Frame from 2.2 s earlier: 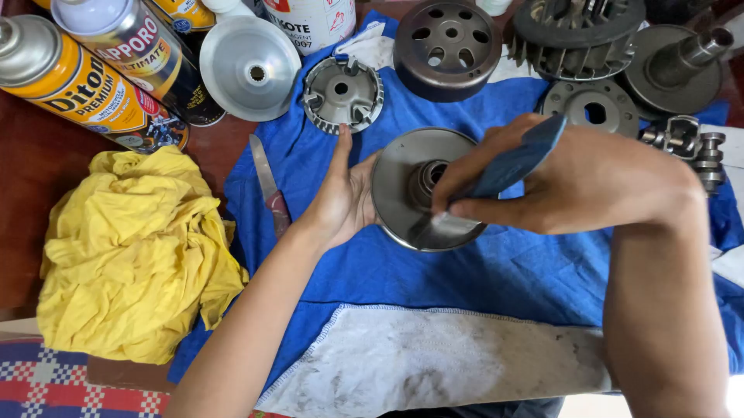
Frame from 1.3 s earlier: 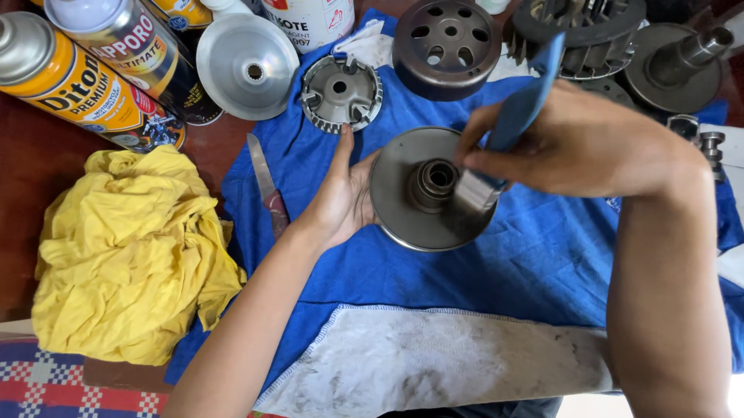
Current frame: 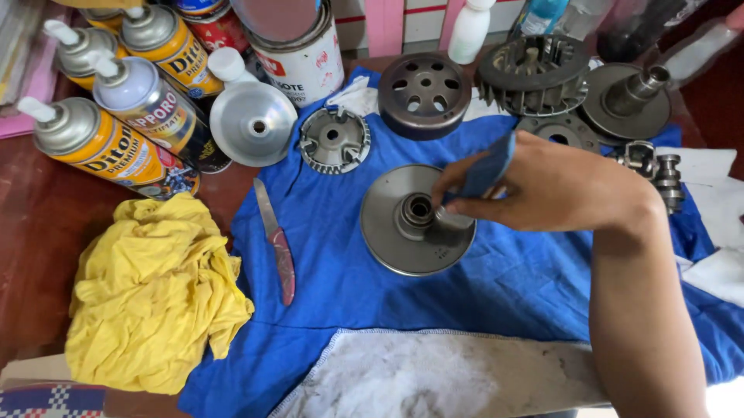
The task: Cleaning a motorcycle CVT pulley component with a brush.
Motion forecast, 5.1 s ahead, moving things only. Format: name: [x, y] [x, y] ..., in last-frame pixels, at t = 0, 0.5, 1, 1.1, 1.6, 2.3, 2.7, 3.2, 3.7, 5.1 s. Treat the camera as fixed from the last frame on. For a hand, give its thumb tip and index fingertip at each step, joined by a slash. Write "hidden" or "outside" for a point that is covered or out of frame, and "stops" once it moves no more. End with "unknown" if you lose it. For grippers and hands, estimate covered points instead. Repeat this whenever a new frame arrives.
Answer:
blue-handled paintbrush: [474, 183] [478, 158] [448, 160] [468, 157] [487, 168] [474, 149] [474, 182] [468, 196] [415, 178] [464, 133]
right hand: [460, 211]/[439, 198] [458, 182]/[437, 164] [428, 183]/[409, 168] [453, 177]/[433, 162] [474, 191]/[449, 179] [456, 168]/[435, 152] [461, 194]/[430, 164] [458, 211]/[427, 178] [398, 205]/[379, 182] [435, 165]/[424, 150]

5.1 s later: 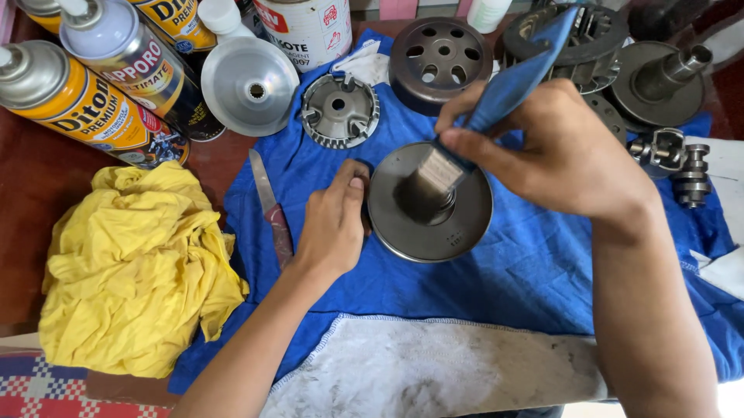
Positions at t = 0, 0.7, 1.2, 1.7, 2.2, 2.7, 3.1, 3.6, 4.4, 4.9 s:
blue-handled paintbrush: [488, 110] [426, 198] [485, 125] [448, 143] [468, 122] [441, 140] [500, 153] [434, 210] [498, 199] [467, 119]
left hand: [355, 180]/[373, 183] [355, 179]/[372, 181] [358, 181]/[372, 189] [372, 179]/[388, 177] [361, 167]/[421, 183] [360, 167]/[422, 196] [361, 168]/[421, 189] [356, 169]/[418, 193] stops
right hand: [454, 145]/[442, 127] [417, 224]/[404, 212] [473, 151]/[450, 132] [436, 169]/[413, 151] [448, 150]/[431, 134] [422, 158]/[405, 146] [483, 177]/[464, 161] [430, 234]/[395, 214] [484, 224]/[465, 214] [457, 157]/[443, 124]

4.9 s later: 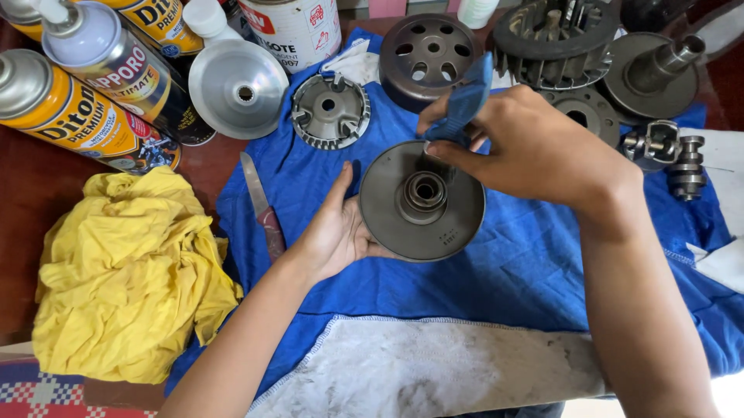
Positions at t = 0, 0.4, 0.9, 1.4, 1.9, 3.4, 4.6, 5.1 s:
blue-handled paintbrush: [457, 116] [517, 197] [452, 153] [416, 166] [481, 145] [508, 151] [436, 144] [499, 106]
right hand: [448, 154]/[433, 122] [482, 221]/[459, 211] [424, 156]/[417, 141] [396, 155]/[383, 138] [470, 162]/[447, 141] [487, 183]/[463, 164] [407, 163]/[395, 141] [475, 124]/[476, 115]

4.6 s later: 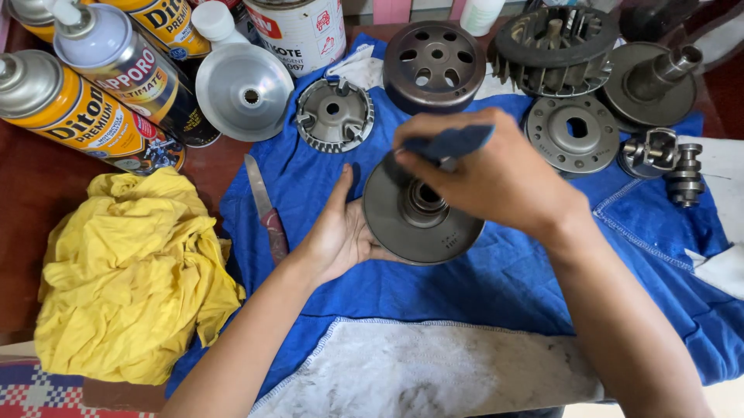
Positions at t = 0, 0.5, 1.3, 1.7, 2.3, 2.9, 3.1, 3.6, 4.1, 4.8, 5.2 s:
blue-handled paintbrush: [439, 146] [500, 110] [462, 231] [422, 173] [525, 121] [460, 210] [421, 214] [493, 94] [482, 116] [438, 206] [423, 166]
right hand: [411, 165]/[399, 144] [477, 127]/[478, 119] [442, 270]/[422, 248] [390, 198]/[374, 178] [492, 151]/[476, 131] [443, 245]/[427, 231] [399, 247]/[382, 236] [455, 114]/[449, 99] [464, 156]/[448, 146] [415, 237]/[399, 225] [402, 202]/[379, 182]

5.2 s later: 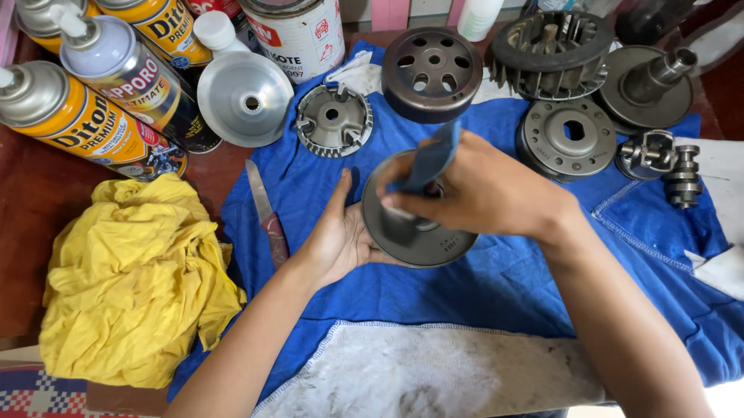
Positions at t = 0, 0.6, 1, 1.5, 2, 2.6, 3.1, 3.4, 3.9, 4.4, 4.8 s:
blue-handled paintbrush: [424, 172] [469, 111] [420, 177] [426, 155] [486, 143] [434, 141] [492, 103] [399, 194] [496, 179] [490, 104] [513, 157]
right hand: [403, 208]/[381, 188] [445, 122]/[447, 119] [389, 206]/[381, 200] [397, 175]/[384, 164] [461, 177]/[445, 162] [402, 173]/[385, 160] [457, 124]/[453, 110] [378, 206]/[361, 184] [472, 214]/[452, 196] [446, 140]/[438, 127] [476, 193]/[465, 190]

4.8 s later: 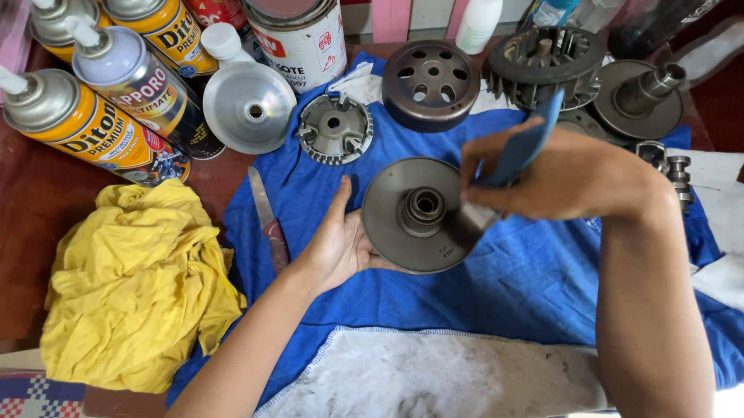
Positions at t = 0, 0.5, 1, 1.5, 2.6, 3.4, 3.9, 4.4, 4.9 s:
dark metal pulley disc with hub: [422, 215] [420, 216] [418, 220] [420, 213] [422, 215] [424, 213] [432, 201] stops
blue-handled paintbrush: [510, 165] [427, 178] [426, 193] [498, 174] [497, 208] [541, 278] [537, 269] [553, 255] [519, 307]
left hand: [344, 180]/[412, 206] [344, 182]/[411, 207] [342, 180]/[411, 208] [342, 179]/[411, 206] [344, 180]/[411, 206] [350, 179]/[406, 202] [354, 181]/[416, 193] stops
right hand: [475, 199]/[464, 197] [403, 191]/[386, 172] [393, 215]/[381, 202] [475, 201]/[456, 178] [468, 232]/[465, 199] [489, 241]/[488, 239] [492, 205]/[498, 206] [507, 206]/[514, 206] [466, 258]/[471, 260]

